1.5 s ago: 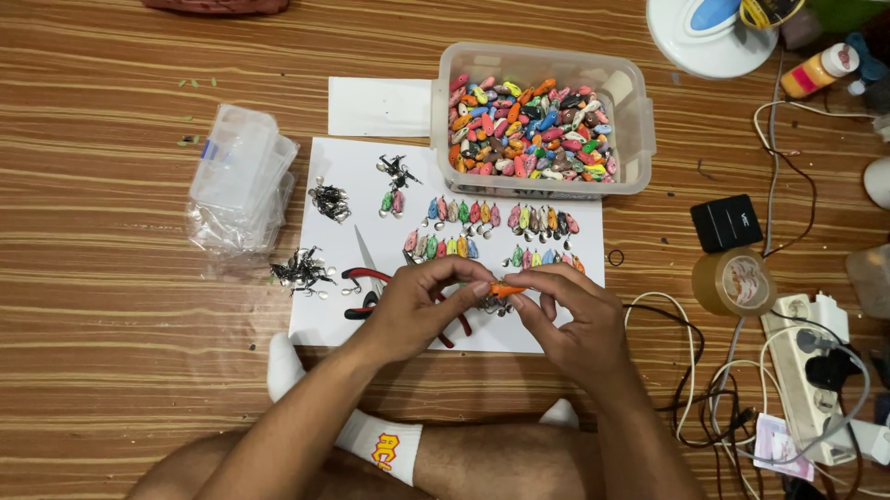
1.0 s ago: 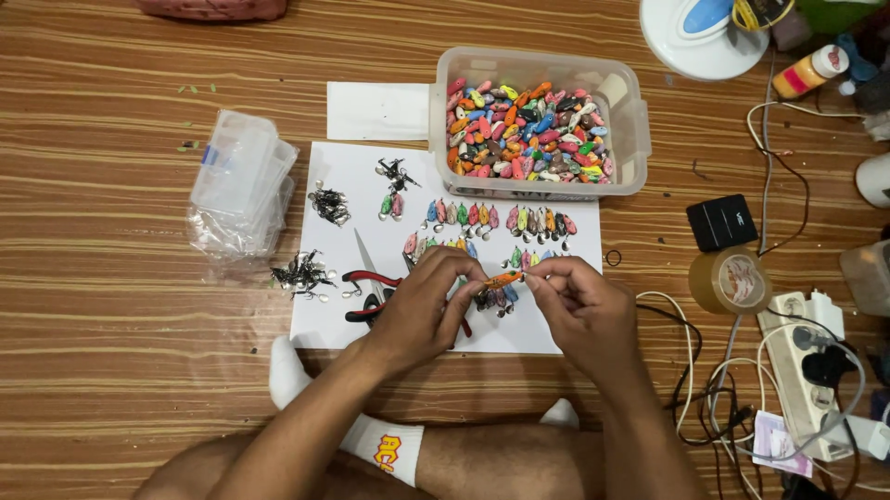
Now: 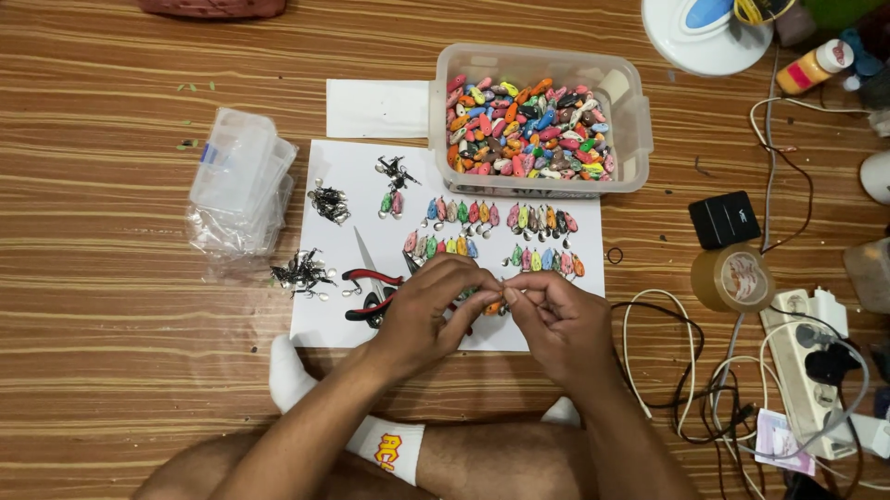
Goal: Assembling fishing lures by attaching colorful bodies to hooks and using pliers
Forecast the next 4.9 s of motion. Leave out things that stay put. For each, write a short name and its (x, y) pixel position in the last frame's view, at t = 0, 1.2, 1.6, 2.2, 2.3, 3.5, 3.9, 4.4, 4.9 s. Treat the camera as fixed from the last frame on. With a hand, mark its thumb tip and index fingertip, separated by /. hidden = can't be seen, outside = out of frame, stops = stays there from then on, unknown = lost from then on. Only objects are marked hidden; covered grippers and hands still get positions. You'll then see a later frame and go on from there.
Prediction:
orange fishing lure: (495, 304) (496, 288) (493, 290) (491, 293) (490, 280) (479, 272) (478, 285) (484, 278) (473, 273)
left hand: (492, 293)/(498, 285) (489, 293)/(491, 286) (488, 293)/(490, 284) (485, 297)/(485, 283) (487, 292)/(476, 269) (480, 285)/(490, 254) (476, 285)/(484, 252) (473, 279)/(480, 249) (466, 275)/(467, 240)
right hand: (510, 296)/(503, 289) (520, 279)/(512, 272) (518, 279)/(511, 271) (517, 279)/(511, 269) (517, 278)/(516, 270) (495, 290)/(495, 286) (501, 299)/(508, 277) (493, 294)/(503, 283) (503, 294)/(497, 275)

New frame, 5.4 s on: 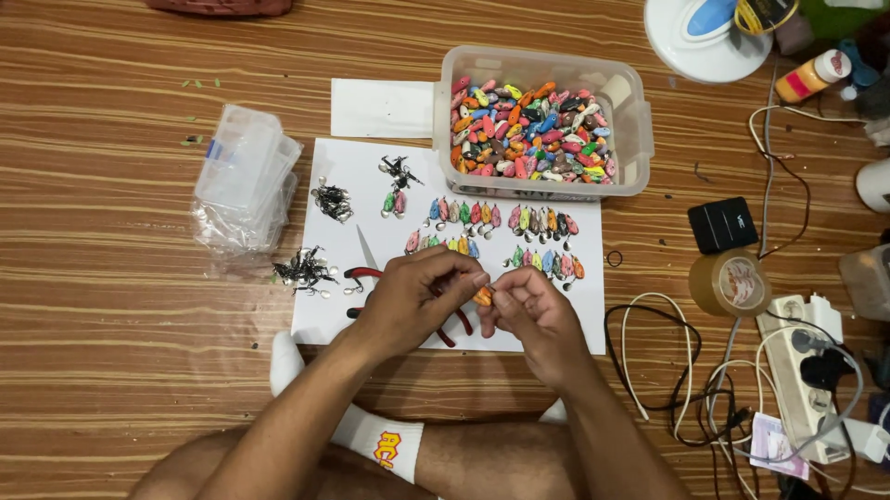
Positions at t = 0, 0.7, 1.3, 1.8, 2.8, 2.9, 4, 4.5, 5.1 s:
orange fishing lure: (483, 296) (490, 288) (492, 286) (490, 289) (443, 239) (436, 234) (427, 225) (425, 223) (456, 263)
red-handled needle-nose pliers: (449, 318) (449, 318) (449, 318) (449, 318) (449, 318) (402, 297) (403, 301) (391, 302) (488, 290)
left hand: (480, 284)/(481, 280) (483, 296)/(499, 275) (474, 288)/(490, 263) (471, 288)/(487, 273) (452, 267)/(443, 219) (443, 259)/(437, 211) (438, 251)/(431, 202) (436, 248)/(433, 199) (460, 283)/(468, 242)
right hand: (503, 295)/(494, 289) (510, 305)/(511, 284) (500, 312)/(516, 297) (491, 318)/(512, 301) (476, 284)/(462, 254) (449, 280)/(441, 270) (436, 324)/(455, 287) (436, 305)/(441, 309) (527, 284)/(528, 260)

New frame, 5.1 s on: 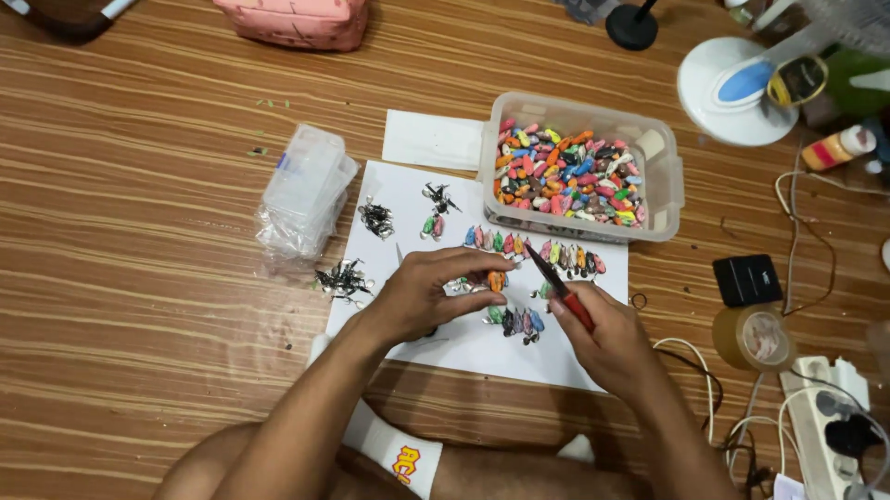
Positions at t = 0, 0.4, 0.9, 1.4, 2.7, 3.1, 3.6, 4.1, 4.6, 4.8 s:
orange fishing lure: (496, 281) (500, 298) (499, 306) (503, 309) (499, 300) (509, 323) (497, 316) (485, 285) (505, 291) (507, 299)
red-handled needle-nose pliers: (560, 287) (565, 320) (563, 328) (565, 329) (556, 328) (557, 342) (550, 332) (538, 312) (573, 330) (584, 337)
left hand: (497, 300)/(509, 262) (503, 321)/(515, 285) (499, 326)/(512, 299) (502, 333)/(516, 306) (500, 327)/(512, 299) (509, 353)/(536, 308) (503, 347)/(514, 312) (488, 310)/(498, 269) (494, 295)/(515, 271) (499, 301)/(514, 287)
right hand: (555, 310)/(557, 287) (568, 338)/(552, 320) (565, 345)/(550, 324) (564, 336)/(549, 321) (545, 337)/(552, 337) (536, 358)/(545, 350) (538, 325)/(553, 336) (530, 326)/(531, 312) (506, 312)/(523, 290) (510, 318)/(521, 296)

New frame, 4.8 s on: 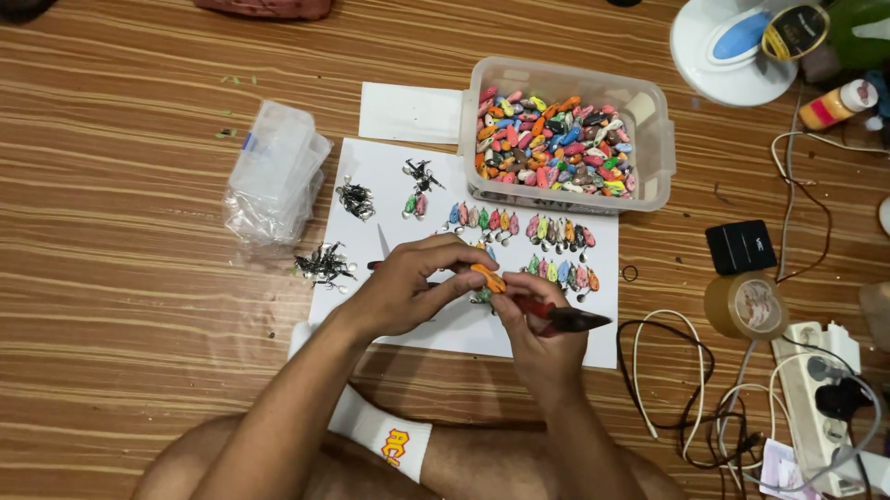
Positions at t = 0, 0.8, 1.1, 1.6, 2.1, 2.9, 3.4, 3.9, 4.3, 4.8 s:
orange fishing lure: (488, 278) (483, 287) (490, 286) (487, 286) (478, 272) (490, 290) (491, 312) (492, 273) (514, 291) (508, 306)
red-handled needle-nose pliers: (556, 317) (550, 323) (550, 329) (551, 324) (536, 298) (531, 313) (515, 324) (550, 295) (569, 347) (577, 353)
left hand: (478, 280)/(494, 265) (479, 293)/(495, 281) (475, 280)/(491, 263) (473, 274)/(495, 266) (481, 298)/(491, 263) (492, 320)/(505, 288) (495, 338)/(518, 306) (493, 307)/(506, 262) (501, 299)/(518, 273) (495, 312)/(512, 300)
right hand: (492, 297)/(504, 275) (494, 307)/(509, 294) (491, 312)/(511, 305) (484, 315)/(511, 309) (520, 309)/(506, 303) (517, 320)/(503, 314) (484, 333)/(513, 349) (519, 296)/(509, 285) (515, 317)/(533, 293) (513, 327)/(529, 308)

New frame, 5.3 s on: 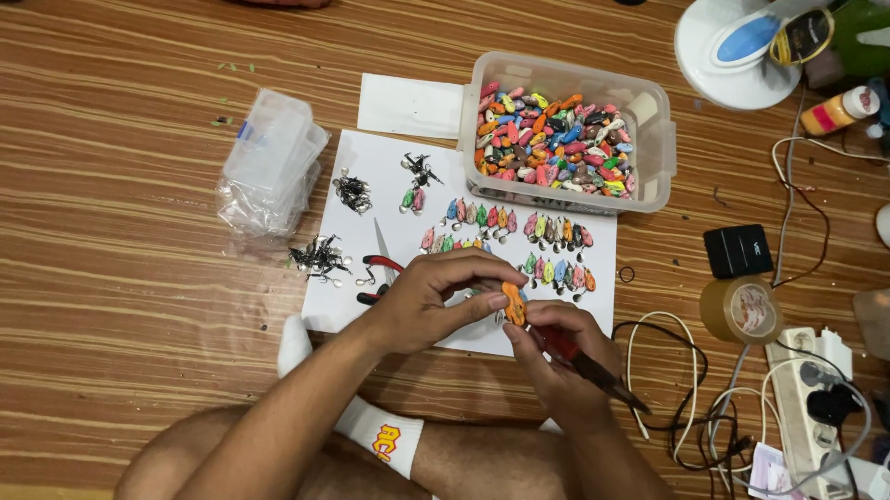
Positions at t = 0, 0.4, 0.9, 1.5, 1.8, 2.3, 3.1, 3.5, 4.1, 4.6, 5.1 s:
orange fishing lure: (513, 304) (513, 298) (500, 276) (480, 257) (470, 259) (466, 264) (478, 299) (451, 310) (434, 277) (435, 268) (466, 275)
red-handled needle-nose pliers: (577, 360) (574, 350) (570, 333) (544, 276) (520, 292) (499, 305) (540, 343) (534, 366) (458, 325) (425, 315) (425, 336)
left hand: (501, 304)/(520, 285) (501, 295)/(518, 281) (480, 271)/(500, 255) (462, 244)/(482, 237) (449, 239)/(470, 239) (445, 242)/(466, 246) (473, 303)/(482, 278) (447, 309)/(453, 280) (432, 272)/(432, 252) (427, 271)/(430, 252) (465, 268)/(469, 250)
right hand: (512, 337)/(540, 318) (509, 332)/(538, 321) (514, 320)/(541, 309) (515, 283)/(517, 288) (504, 289)/(499, 290) (495, 302)/(487, 294) (521, 309)/(536, 278) (517, 330)/(541, 282) (452, 330)/(463, 287) (424, 326)/(433, 285) (416, 326)/(428, 291)

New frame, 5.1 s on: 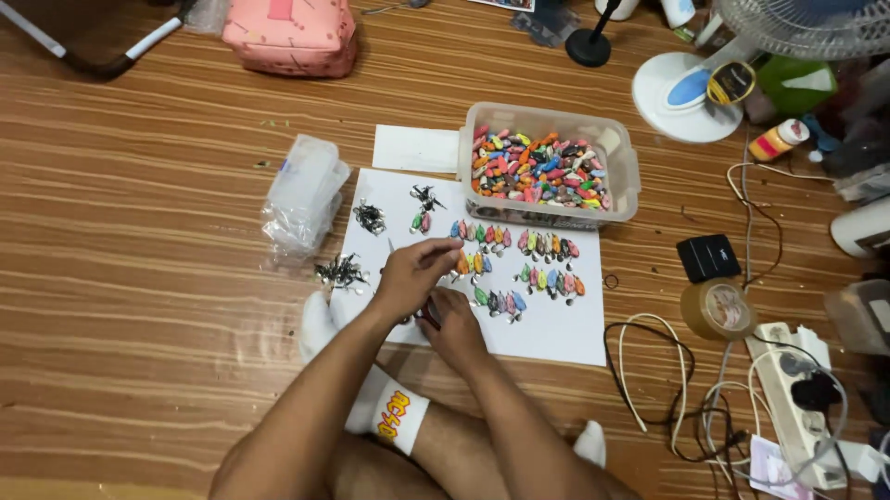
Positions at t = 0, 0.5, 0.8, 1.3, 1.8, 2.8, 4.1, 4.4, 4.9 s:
orange fishing lure: (460, 262) (488, 281) (487, 274) (486, 270) (485, 273) (524, 292) stops
red-handled needle-nose pliers: (428, 314) (428, 249) (428, 249) (428, 249) (428, 249) (428, 249) (425, 257) (428, 265) (439, 278)
left hand: (459, 255)/(462, 242) (482, 278)/(481, 260) (485, 276)/(486, 257) (484, 274)/(485, 256) (482, 274)/(484, 259) (453, 261)/(454, 241) (395, 292)/(394, 286) (430, 265)/(426, 230) (449, 263)/(433, 207)
right hand: (420, 323)/(430, 293) (488, 300)/(503, 274) (487, 293)/(498, 276) (488, 289)/(499, 284) (483, 292)/(498, 285) (526, 305)/(530, 296) (428, 302)/(429, 286) (433, 289)/(437, 275) (522, 245)/(558, 212)

